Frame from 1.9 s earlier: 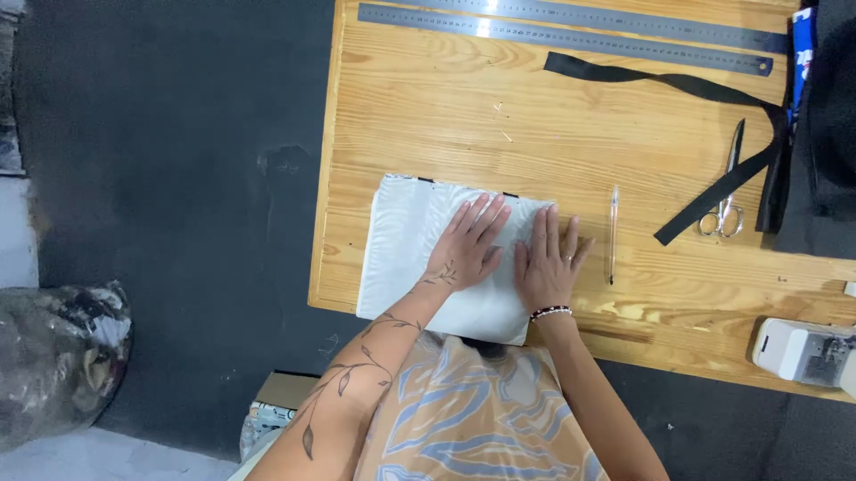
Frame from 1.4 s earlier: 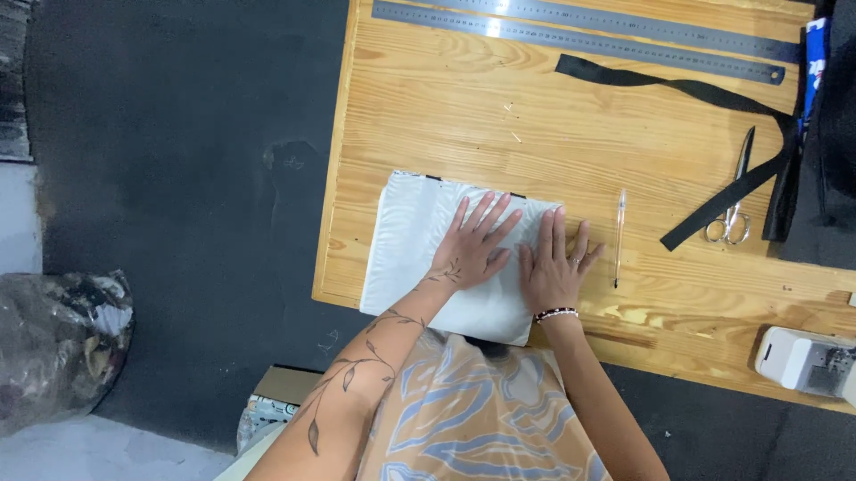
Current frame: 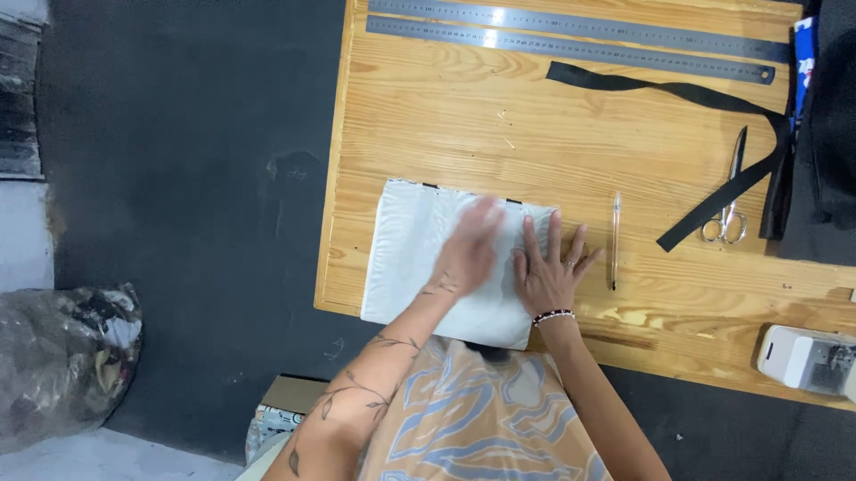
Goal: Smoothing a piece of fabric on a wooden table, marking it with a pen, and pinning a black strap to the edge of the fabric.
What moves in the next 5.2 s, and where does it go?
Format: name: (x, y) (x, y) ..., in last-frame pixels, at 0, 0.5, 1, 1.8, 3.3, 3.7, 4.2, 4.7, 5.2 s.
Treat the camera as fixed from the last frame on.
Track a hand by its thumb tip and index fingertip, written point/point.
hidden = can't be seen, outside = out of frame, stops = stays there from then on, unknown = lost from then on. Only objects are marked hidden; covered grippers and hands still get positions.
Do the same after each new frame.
left hand: (494, 241)/(506, 209) (505, 261)/(518, 228) (456, 205)/(462, 185) (451, 215)/(452, 203) (512, 215)/(506, 203) stops
right hand: (518, 253)/(527, 220) (522, 241)/(523, 211) (517, 235)/(512, 212) (515, 239)/(508, 211) (525, 219)/(525, 213) (520, 219)/(524, 218) (519, 216)/(525, 216) (522, 213)/(524, 215) (527, 215)/(530, 217)

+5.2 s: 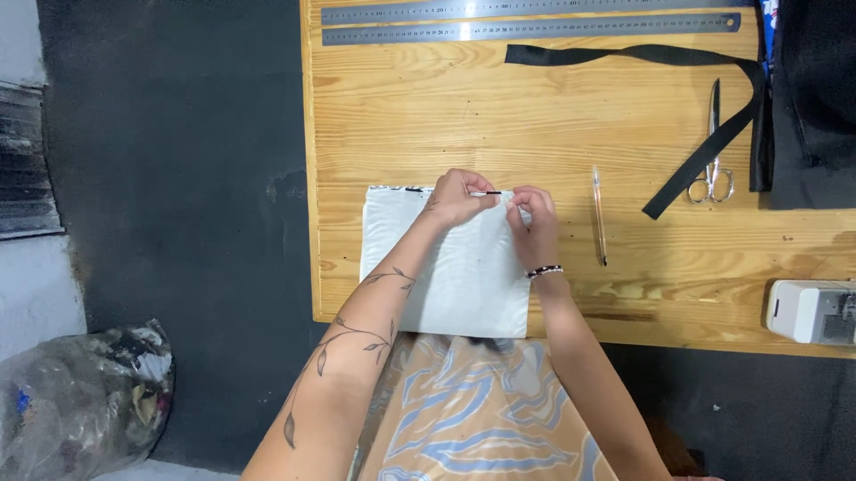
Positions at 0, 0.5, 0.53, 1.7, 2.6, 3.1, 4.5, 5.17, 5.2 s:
white zebra-patterned fabric: (445, 262) (445, 262) (444, 262) (444, 261) (447, 261) (446, 262) (448, 265) (453, 276) (454, 280)
left hand: (496, 200)/(494, 192) (497, 199)/(494, 191) (496, 199)/(494, 191) (494, 202)/(491, 192) (484, 201)/(497, 181) (476, 197)/(494, 184) (401, 224)/(372, 202) (365, 256)/(373, 259) (364, 263)/(373, 265)
right hand: (509, 202)/(512, 204) (509, 205)/(513, 206) (510, 205)/(513, 207) (507, 201)/(511, 203) (508, 200)/(510, 202) (503, 205)/(502, 200) (537, 214)/(543, 196) (448, 280)/(446, 258) (430, 293)/(429, 266)

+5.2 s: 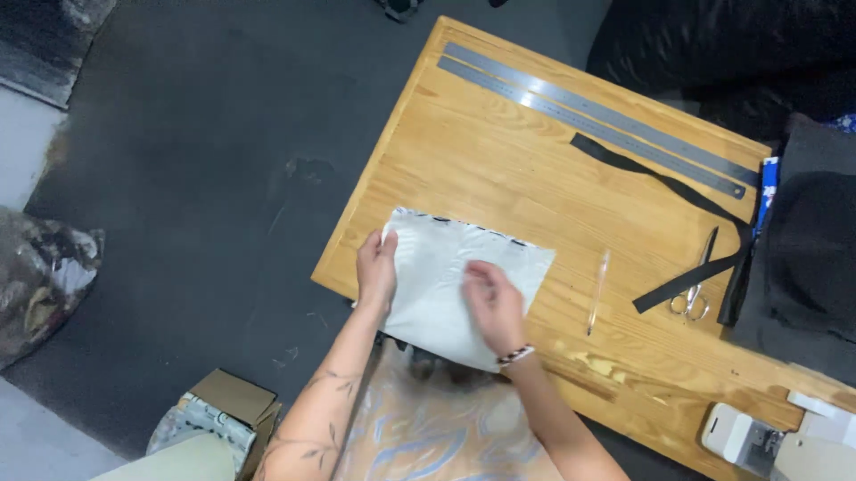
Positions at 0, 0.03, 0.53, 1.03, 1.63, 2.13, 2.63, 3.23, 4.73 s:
white zebra-patterned fabric: (461, 289) (462, 291) (338, 342) (304, 394) (445, 314) (461, 275) (461, 268) stops
left hand: (393, 239)/(398, 245) (391, 243)/(397, 250) (299, 373)/(308, 360) (224, 297)/(226, 274) (362, 263)/(360, 263) (404, 217)/(396, 205) (470, 241)/(458, 200) (463, 227)/(445, 189) (455, 232)/(453, 191)
right hand: (465, 284)/(469, 266) (448, 286)/(454, 265) (289, 368)/(287, 369) (426, 389)/(409, 381) (544, 340)/(546, 333) (533, 261)/(555, 254) (495, 253)/(529, 234) (481, 250)/(516, 227) (585, 318)/(614, 306)

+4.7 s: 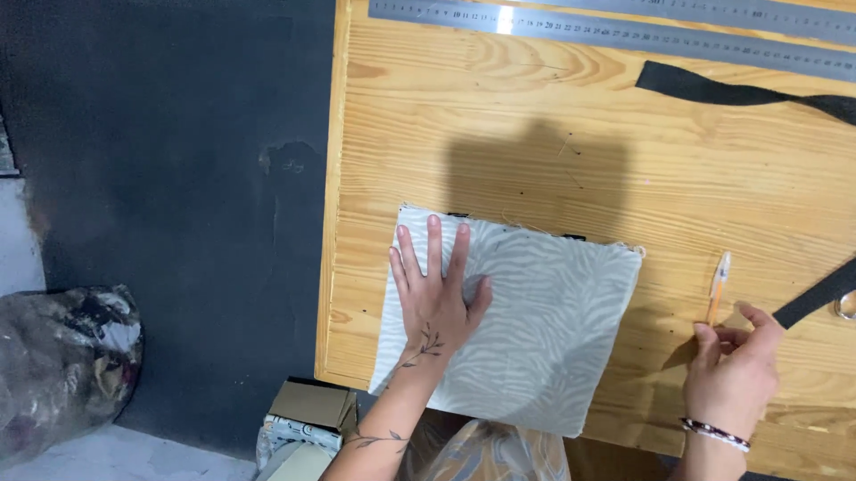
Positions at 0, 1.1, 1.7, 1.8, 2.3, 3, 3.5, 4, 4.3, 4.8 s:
clear orange pen: (716, 305) (539, 241) (529, 235) (529, 236) (525, 235) (583, 224) (672, 248) (683, 242) (669, 255) (659, 256)
left hand: (485, 278)/(466, 225) (483, 270)/(469, 219) (473, 272)/(466, 219) (468, 264)/(466, 218) (465, 265)/(468, 224) (474, 273)/(482, 228) (519, 312)/(510, 236) (568, 289)/(576, 246) stops
right hand: (696, 327)/(742, 309) (489, 224)/(494, 225) (483, 226)/(488, 231) (485, 226)/(488, 230) (481, 226)/(485, 231) (545, 224)/(559, 227) (621, 237)/(635, 240) (618, 236)/(633, 237) (584, 247)/(588, 247) (582, 242)/(584, 245)

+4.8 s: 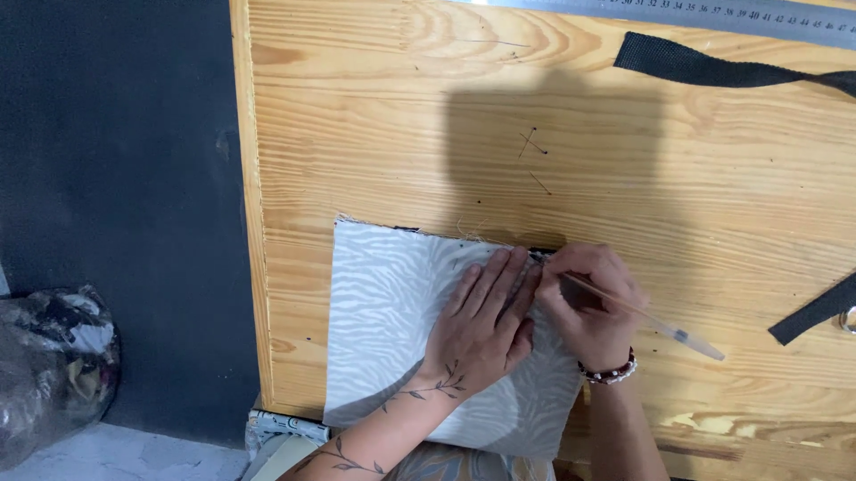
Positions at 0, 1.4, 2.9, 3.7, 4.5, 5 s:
clear orange pen: (629, 309) (767, 270) (761, 315) stops
black webbing strap: (832, 80) (832, 80) (832, 80) (832, 80) outside outside
left hand: (528, 316)/(537, 268) (519, 328)/(527, 308) (499, 380)/(476, 311) (491, 390)/(467, 319) (545, 451)/(536, 390) outside
right hand: (546, 267)/(548, 271) (675, 285)/(693, 291) (478, 223)/(474, 211) (600, 212)/(600, 207) (745, 298)/(763, 283) (764, 299)/(771, 275)

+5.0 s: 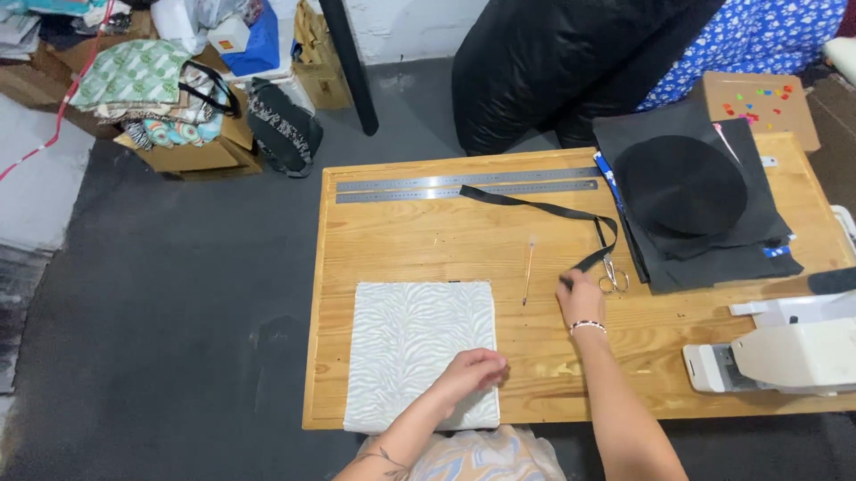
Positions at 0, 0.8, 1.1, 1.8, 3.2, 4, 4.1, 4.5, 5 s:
black webbing strap: (588, 216) (598, 273) (510, 299) (447, 333) (449, 287) (394, 366) (390, 351) (442, 391) (448, 394)
left hand: (503, 362)/(507, 364) (416, 224)/(440, 206) (371, 272)/(368, 257) (311, 363)/(305, 363) (443, 345)/(441, 352) (344, 296)/(360, 293) (315, 308)/(336, 307) (323, 349)/(342, 356) (389, 314)/(393, 317)
right hand: (561, 285)/(563, 278) (726, 284)/(698, 275) (645, 299)/(638, 311) (560, 300)/(561, 304) (485, 364)/(486, 348) (466, 274)/(468, 275) (491, 271)/(490, 276) (524, 296)/(519, 295) (479, 290)/(479, 291)

